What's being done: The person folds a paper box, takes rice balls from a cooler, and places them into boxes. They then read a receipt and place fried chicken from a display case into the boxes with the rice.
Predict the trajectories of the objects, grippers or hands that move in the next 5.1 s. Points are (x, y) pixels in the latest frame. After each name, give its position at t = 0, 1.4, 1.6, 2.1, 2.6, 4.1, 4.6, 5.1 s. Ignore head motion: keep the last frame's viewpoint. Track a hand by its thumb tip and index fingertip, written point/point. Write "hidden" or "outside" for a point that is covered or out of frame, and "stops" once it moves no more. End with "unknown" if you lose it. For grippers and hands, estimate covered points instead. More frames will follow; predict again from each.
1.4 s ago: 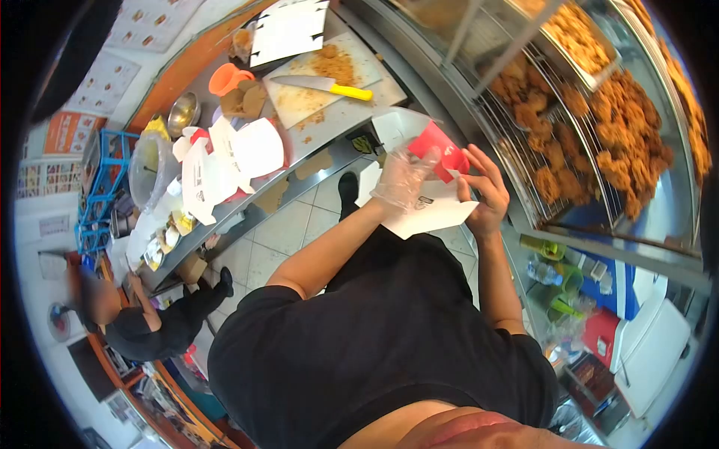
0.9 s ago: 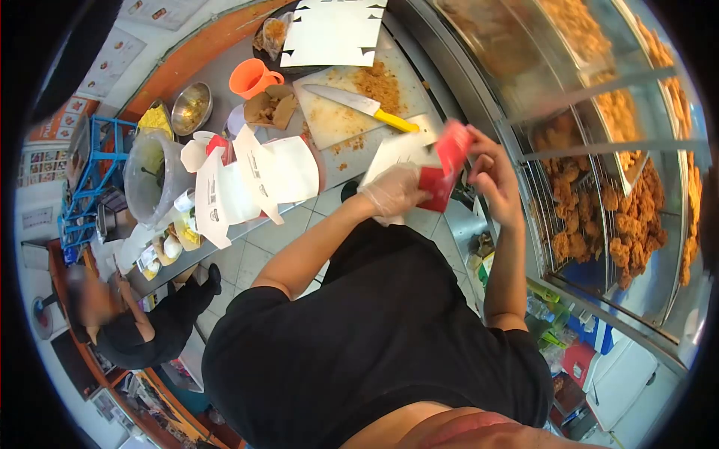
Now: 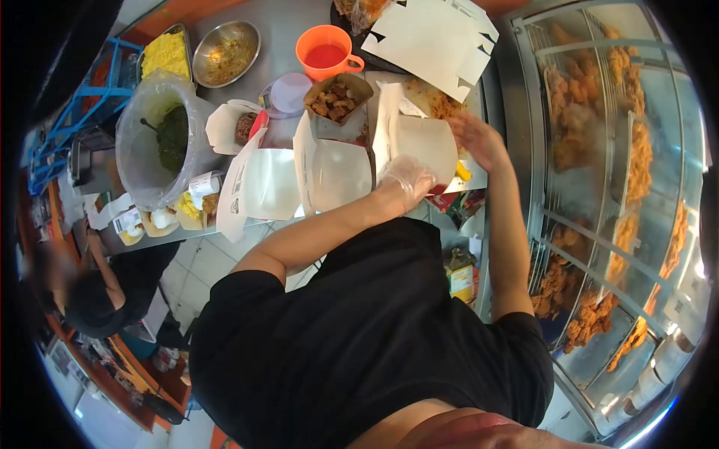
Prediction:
red and white paper box: (418, 144) (406, 164) stops
red and white paper box: (433, 43) (485, 207) (502, 267) (461, 324) (457, 316) (499, 277) (496, 279) (484, 283)
left hand: (420, 185)/(423, 182) (527, 274)/(527, 265) (523, 314)/(523, 307) (454, 351)/(458, 344) (458, 348)/(478, 322) (504, 346)/(511, 333) (496, 338)/(508, 333) (500, 333)/(502, 325)
right hand: (469, 116)/(457, 114) (517, 289)/(531, 279) (505, 322)/(529, 315) (488, 350)/(487, 345) (471, 346)/(478, 338) (484, 341)/(510, 340) (501, 363)/(509, 355) (487, 356)/(501, 357)

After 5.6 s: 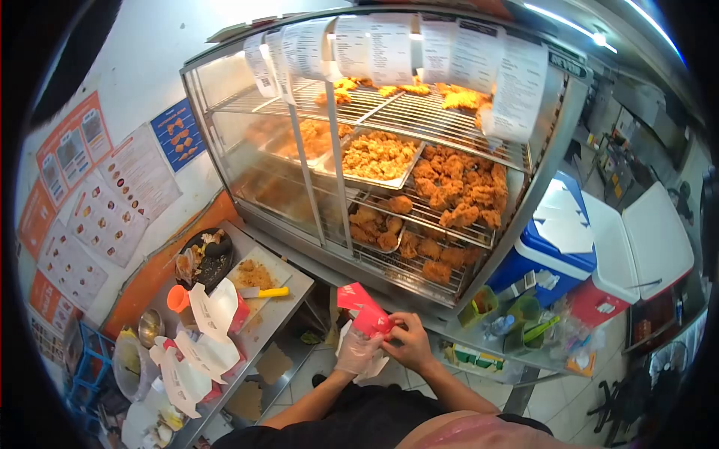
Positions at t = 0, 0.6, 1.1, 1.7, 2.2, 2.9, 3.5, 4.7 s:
red and white paper box: (365, 314) (325, 326) (231, 261) (204, 268) (197, 270) stops
red and white paper box: hidden hidden hidden hidden hidden (287, 320) (380, 291) (317, 316)
left hand: (379, 334)/(378, 321) (315, 340)/(316, 310) (215, 274)/(218, 257) (206, 272)/(202, 251) unknown
right hand: (381, 344)/(392, 338) (322, 319)/(315, 309) (216, 188)/(218, 190) (208, 23)/(231, 15) unknown

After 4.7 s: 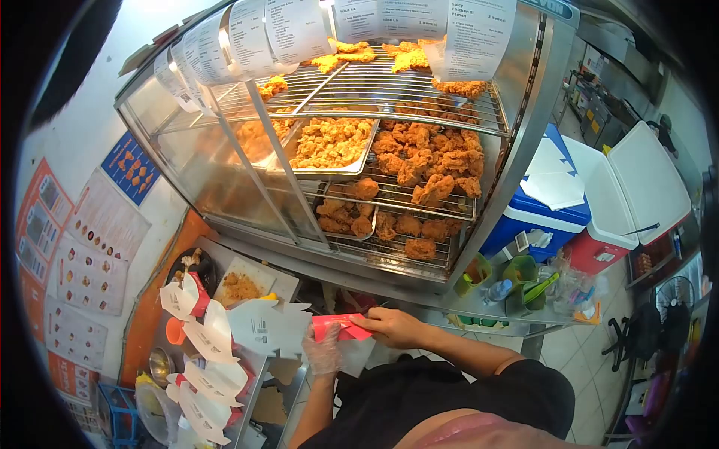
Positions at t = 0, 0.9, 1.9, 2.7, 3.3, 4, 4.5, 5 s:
red and white paper box: (303, 329) (328, 310) (378, 354) (317, 308) (315, 318) (348, 321) stops
left hand: (337, 324)/(325, 320) (362, 327)/(357, 322) (379, 358)/(358, 334) (332, 327)/(317, 318) (347, 330)/(329, 317) (368, 347)/(367, 329) (367, 351)/(354, 309) (361, 348)/(358, 317)
right hand: (371, 332)/(351, 321) (369, 333)/(362, 313) (389, 366)/(371, 349) (357, 336)/(353, 306) (364, 340)/(354, 321) (378, 337)/(367, 312) (379, 335)/(366, 324) (485, 152)/(524, 125)

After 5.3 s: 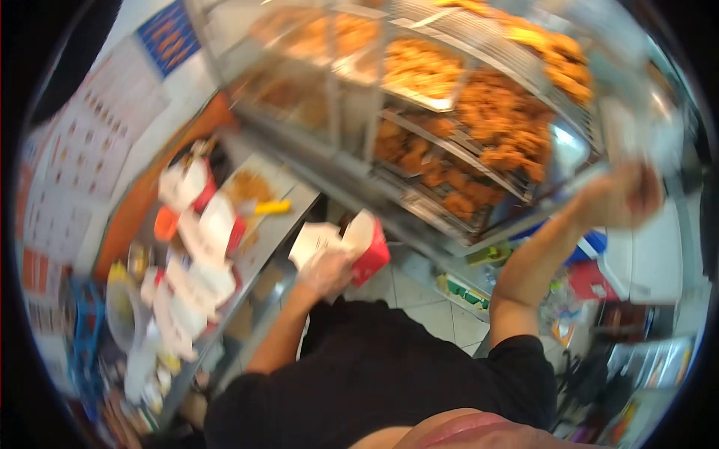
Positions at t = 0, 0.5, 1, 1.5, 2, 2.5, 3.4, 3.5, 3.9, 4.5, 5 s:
red and white paper box: (348, 247) (250, 172) (236, 187) stops
printed paper receipt: (621, 140) (357, 216) (327, 203) (350, 208) (527, 250) (580, 252) (565, 246) (566, 244) (573, 243) (524, 287) (285, 361)
wrapped white rice ball: hidden hidden hidden hidden hidden (593, 251) (586, 230) (583, 234) (600, 233) (626, 231) (465, 288)
wrapped white rice ball: hidden hidden hidden hidden hidden (592, 236) hidden hidden hidden hidden (501, 286)
left hand: (354, 273)/(362, 251) (271, 190)/(273, 181) (296, 187)/(302, 184) (352, 161)/(387, 164) (529, 239)/(535, 221) (592, 248)/(585, 241) (583, 235)/(569, 230) (582, 233)/(569, 230) (583, 238)/(571, 231) (533, 267)/(532, 254) (277, 344)/(289, 331)
right hand: (632, 152)/(642, 156) (367, 224)/(373, 199) (332, 223)/(347, 183) (356, 246)/(365, 204) (592, 286)/(589, 282) (609, 234)/(606, 232) (581, 241)/(574, 235) (577, 244)/(568, 235) (572, 242)/(565, 236) (605, 233)/(599, 223) (480, 289)/(454, 252)

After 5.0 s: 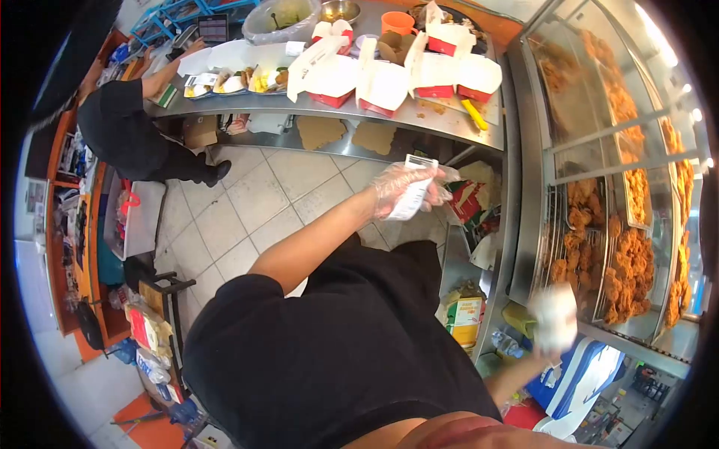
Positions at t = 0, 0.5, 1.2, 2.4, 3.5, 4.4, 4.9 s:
printed paper receipt: (412, 187) (299, 151) (317, 106) (462, 218) (463, 272) (448, 254) (402, 185)
wrapped white rice ball: (554, 305) (321, 54) (336, 78) stops
wrapped white rice ball: (555, 333) (339, 58) (373, 49) hidden hidden hidden (385, 89)
wrapped white rice ball: hidden hidden hidden hidden (523, 402) (547, 401) (552, 430)
wrapped white rice ball: (551, 406) (551, 406) (551, 406) (551, 406) (551, 406) (553, 421) (554, 440)
left hand: (434, 171)/(443, 178) (294, 131)/(302, 134) (306, 90)/(314, 96) (484, 187)/(492, 200) (481, 249)/(477, 257) (462, 229)/(463, 238) (416, 165)/(416, 170)
right hand: (550, 319)/(559, 283) (349, 65)/(325, 52) (387, 44)/(360, 53) (520, 347)/(517, 341) (534, 411)/(537, 407) (556, 408)/(557, 407) (552, 416)/(559, 402)

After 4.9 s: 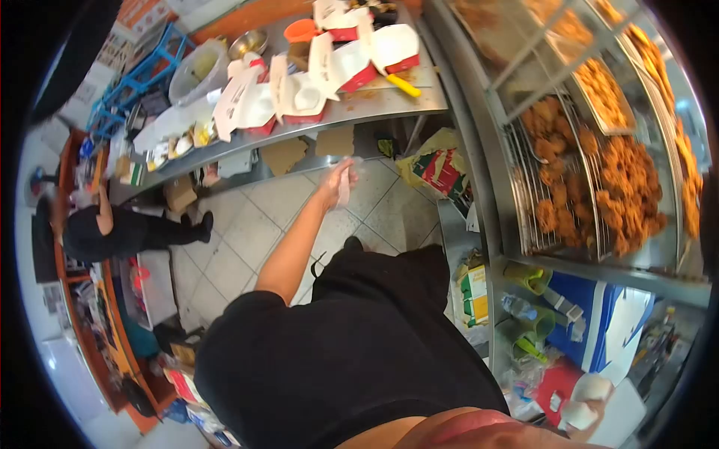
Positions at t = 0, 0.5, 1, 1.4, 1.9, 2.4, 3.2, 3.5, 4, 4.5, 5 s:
printed paper receipt: (344, 183) (350, 86) (334, 56) (341, 40) (313, 50) (300, 58) (517, 251) (533, 287) (519, 304) (505, 275) (313, 216)
wrapped white rice ball: (591, 391) (437, 60) (399, 45) hidden hidden hidden hidden hidden hidden hidden hidden
wrapped white rice ball: (579, 414) (445, 63) (403, 27) outside (357, 28) (341, 8) hidden hidden hidden hidden hidden
wrapped white rice ball: (599, 354) (599, 354) (599, 354) (599, 354) (599, 354) (599, 354) (599, 354) (599, 354) (594, 350) (591, 365) (579, 408)
left hand: (349, 159)/(354, 163) (363, 81)/(363, 90) (348, 46)/(349, 54) (352, 35)/(354, 39) (310, 39)/(319, 44) (272, 44)/(304, 35) (546, 207)/(558, 223) (557, 256)/(561, 260) (539, 277)/(546, 270) (508, 243)/(520, 246) (285, 175)/(313, 176)
right hand: (573, 386)/(580, 366) (447, 65)/(443, 61) (390, 38)/(389, 42) outside (356, 28)/(342, 34) (383, 22)/(375, 24) (570, 393)/(557, 400) (615, 389)/(617, 387) (585, 357)/(597, 343) (600, 359)/(610, 348) (574, 407)/(595, 378)

